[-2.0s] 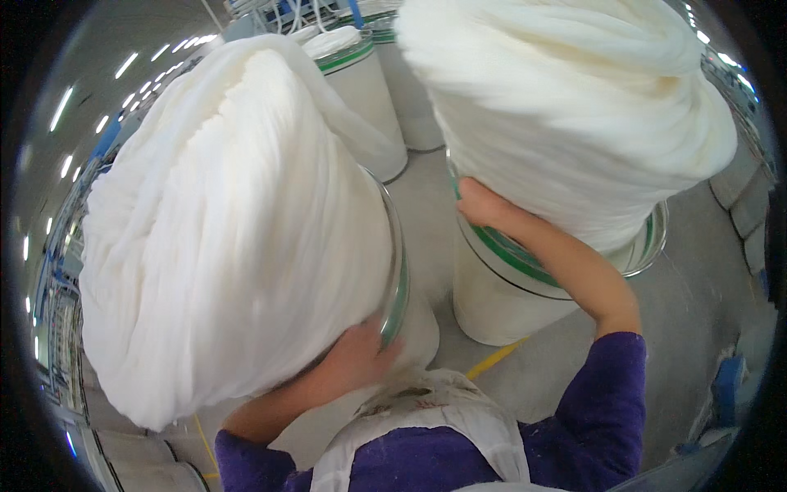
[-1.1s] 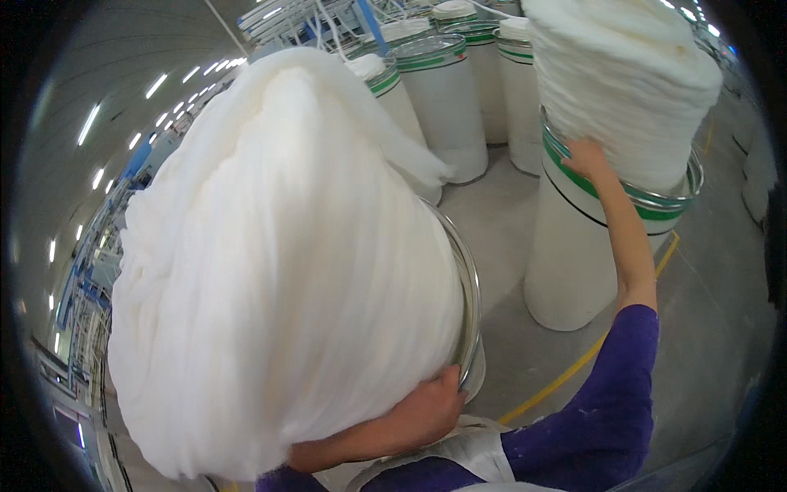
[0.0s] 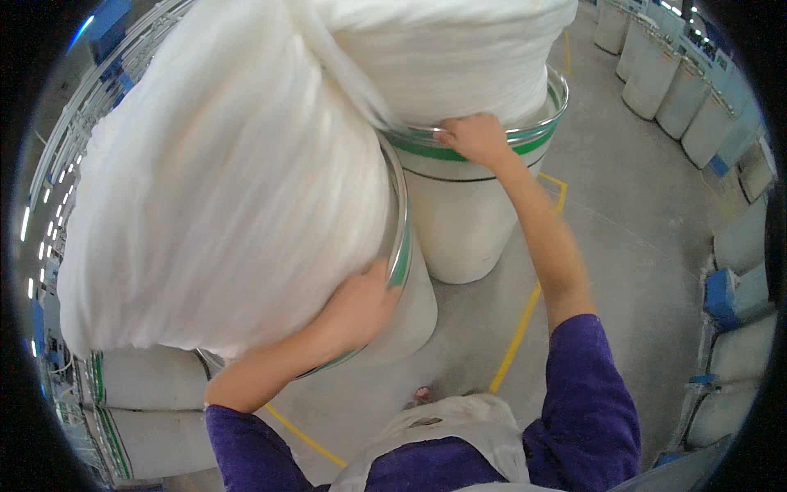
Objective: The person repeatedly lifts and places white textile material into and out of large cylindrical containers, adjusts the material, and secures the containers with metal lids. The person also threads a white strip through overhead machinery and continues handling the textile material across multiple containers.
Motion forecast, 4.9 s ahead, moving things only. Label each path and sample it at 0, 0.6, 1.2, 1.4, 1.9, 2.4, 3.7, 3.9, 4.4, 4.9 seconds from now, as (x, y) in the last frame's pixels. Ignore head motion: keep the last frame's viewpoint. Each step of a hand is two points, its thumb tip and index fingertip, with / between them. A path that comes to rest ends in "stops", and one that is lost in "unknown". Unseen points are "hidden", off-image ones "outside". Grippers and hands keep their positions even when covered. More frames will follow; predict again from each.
green-striped can with tall white sliver pile: (283, 234) (341, 294) (339, 274) (382, 206) (512, 95) (503, 56) (415, 42) (400, 52) (331, 41) (331, 41)
green-striped can with tall white sliver pile: (467, 117) (476, 118) (474, 81) (472, 72) (479, 41) (456, 23) (389, 3) (378, 1) (351, 4) (327, 6)
left hand: (395, 290)/(381, 276) (416, 353)/(402, 328) (448, 301)/(416, 277) (477, 256)/(439, 237) (545, 157)/(505, 154) (513, 97)/(487, 104) (378, 57)/(375, 55) (356, 60)/(357, 64) (312, 58)/(303, 55) (304, 33)/(297, 38)
right hand: (435, 136)/(453, 137) (476, 147)/(484, 142) (495, 135)/(496, 123) (499, 112)/(496, 101) (479, 69)/(480, 61) (459, 40)/(457, 37) (386, 14)/(383, 13) (377, 13)/(374, 12) (349, 15)/(344, 16) (318, 20)/(315, 20)

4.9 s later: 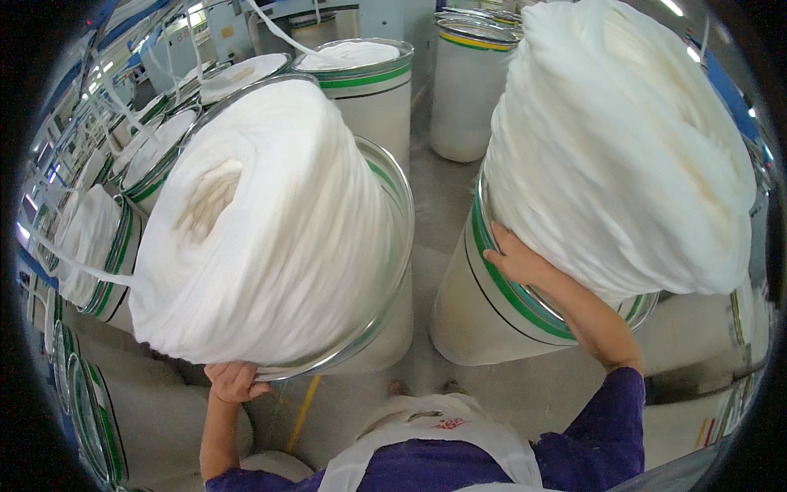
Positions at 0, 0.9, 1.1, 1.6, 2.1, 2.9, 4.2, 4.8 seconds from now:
green-striped can with tall white sliver pile: (572, 228) (462, 164) (439, 155) (391, 138) (394, 141) (402, 108) (398, 102) (398, 102)
green-striped can with medium white sliver pile: (295, 246) (249, 331) (234, 370) (161, 370) (137, 366) (140, 374) stops
green-striped can with metal spring plate: (264, 84) (264, 84) (264, 84) (264, 84) (264, 84) (254, 117) (254, 150) hidden
left hand: (271, 385)/(249, 368) (382, 447)/(344, 462) (353, 451)/(320, 467) (176, 372)/(176, 394) (145, 307)/(131, 307) (257, 197)/(237, 200) (263, 238)/(255, 241) (192, 192)/(187, 188)
right hand: (487, 258)/(494, 230) (426, 209)/(426, 202) (393, 197)/(397, 193) (360, 175)/(352, 161) (375, 177)/(373, 158) (367, 137)/(360, 123) (357, 138)/(344, 127) (242, 109)/(243, 105)

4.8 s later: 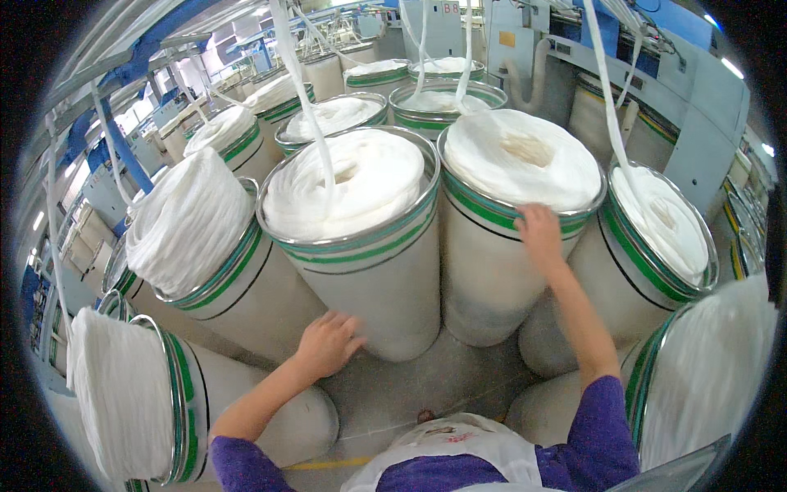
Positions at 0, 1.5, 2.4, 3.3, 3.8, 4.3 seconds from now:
green-striped can with low white sliver coil: (363, 234) (369, 296) (378, 328) (390, 319) (397, 336) (397, 336)
coiled bundle of white sliver: (347, 182) (356, 281) (359, 295) (358, 291) (364, 279) (322, 190)
left hand: (362, 341)/(359, 324) (359, 414)/(313, 400) outside (318, 444)/(273, 438) (326, 327)/(318, 283) (277, 161)/(265, 90)
right hand: (518, 224)/(522, 217) (400, 391)/(407, 398) (468, 406)/(437, 381) (444, 351)/(428, 341) (436, 313)/(406, 307) (328, 317)/(298, 317)

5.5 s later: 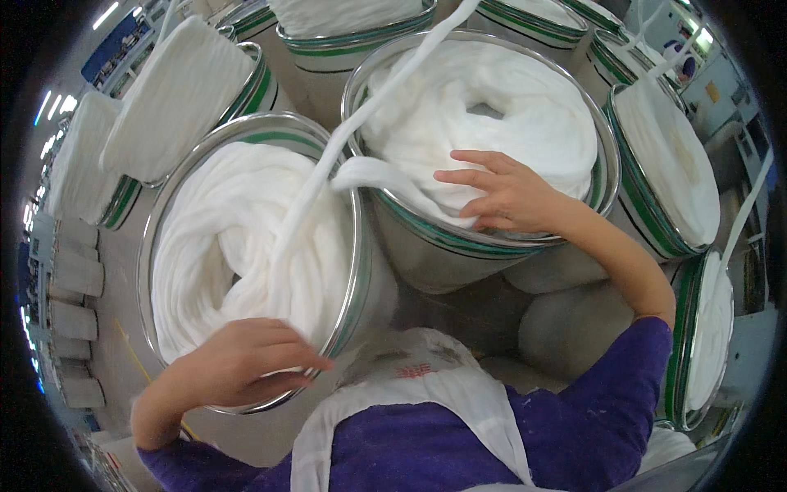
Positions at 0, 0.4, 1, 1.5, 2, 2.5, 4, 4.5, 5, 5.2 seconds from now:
green-striped can with metal spring plate: (277, 264) (277, 264) (248, 269) (266, 254) (329, 210) (450, 139) (520, 96) stops
green-striped can with low white sliver coil: (473, 166) (473, 166) (472, 190) (518, 290) (578, 335) (563, 309) (452, 237) (365, 157) (363, 135) (367, 130)
coiled bundle of white sliver: (248, 258) (248, 258) (210, 301) (229, 289) (297, 222) (466, 79) (529, 42) stops
white sliver strand: (393, 184) (508, 212) (516, 333) (516, 333) (516, 333) (516, 333) (516, 333) (516, 333) (442, 166) (448, 167)
left hand: (304, 389)/(324, 363) (353, 196)/(366, 237) (269, 435)/(283, 420) (312, 390)/(298, 371) (389, 342)/(398, 328) (497, 175)/(492, 153) (342, 325)/(323, 313) (366, 272)/(368, 261) (463, 264)/(461, 264) (402, 292)/(396, 293)
right hand: (482, 225)/(471, 203) (463, 325)/(475, 310) (528, 251)/(556, 248) (422, 323)/(444, 344) (517, 359)/(524, 366) (508, 347)/(518, 362) (501, 373)/(517, 369) (476, 168)/(473, 149) (468, 195)/(468, 156) (492, 188)/(480, 142)

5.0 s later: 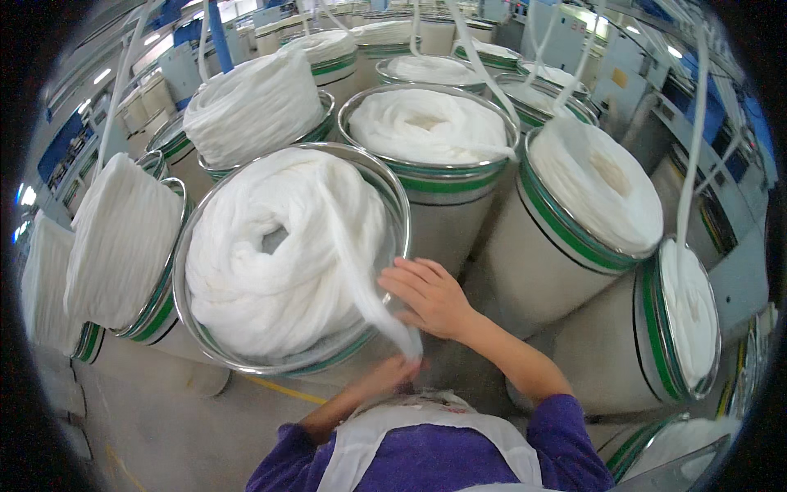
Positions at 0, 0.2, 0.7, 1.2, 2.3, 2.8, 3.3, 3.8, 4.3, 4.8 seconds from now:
green-striped can with metal spring plate: (433, 178) (433, 178) (422, 188) (417, 157) stops
white sliver strand: (366, 295) (369, 302) (410, 280) (488, 97) outside outside outside outside outside hidden
left hand: (417, 366)/(417, 364) (364, 412)/(361, 411) (329, 350)/(321, 348) (363, 169)/(344, 165) outside unknown
right hand: (397, 316)/(387, 281) (413, 312)/(390, 274) (500, 170)/(497, 153) (427, 93)/(380, 37) outside outside unknown

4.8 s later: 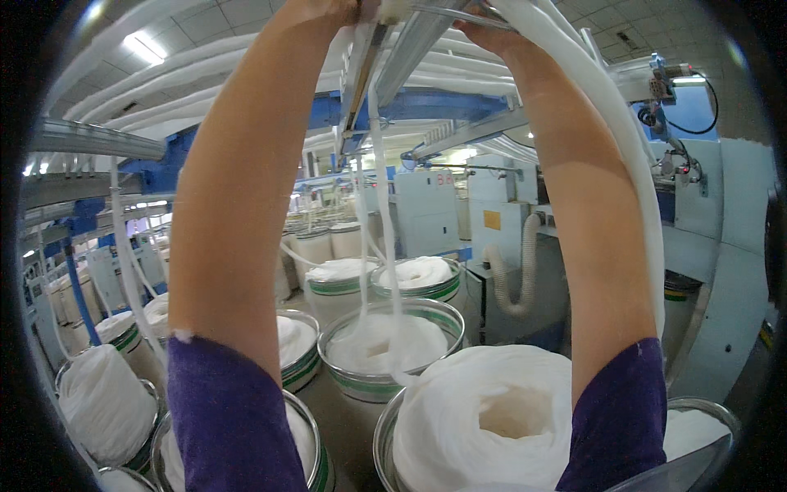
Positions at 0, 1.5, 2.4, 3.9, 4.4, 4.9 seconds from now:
green-striped can with low white sliver coil: (698, 430) outside hidden hidden hidden hidden

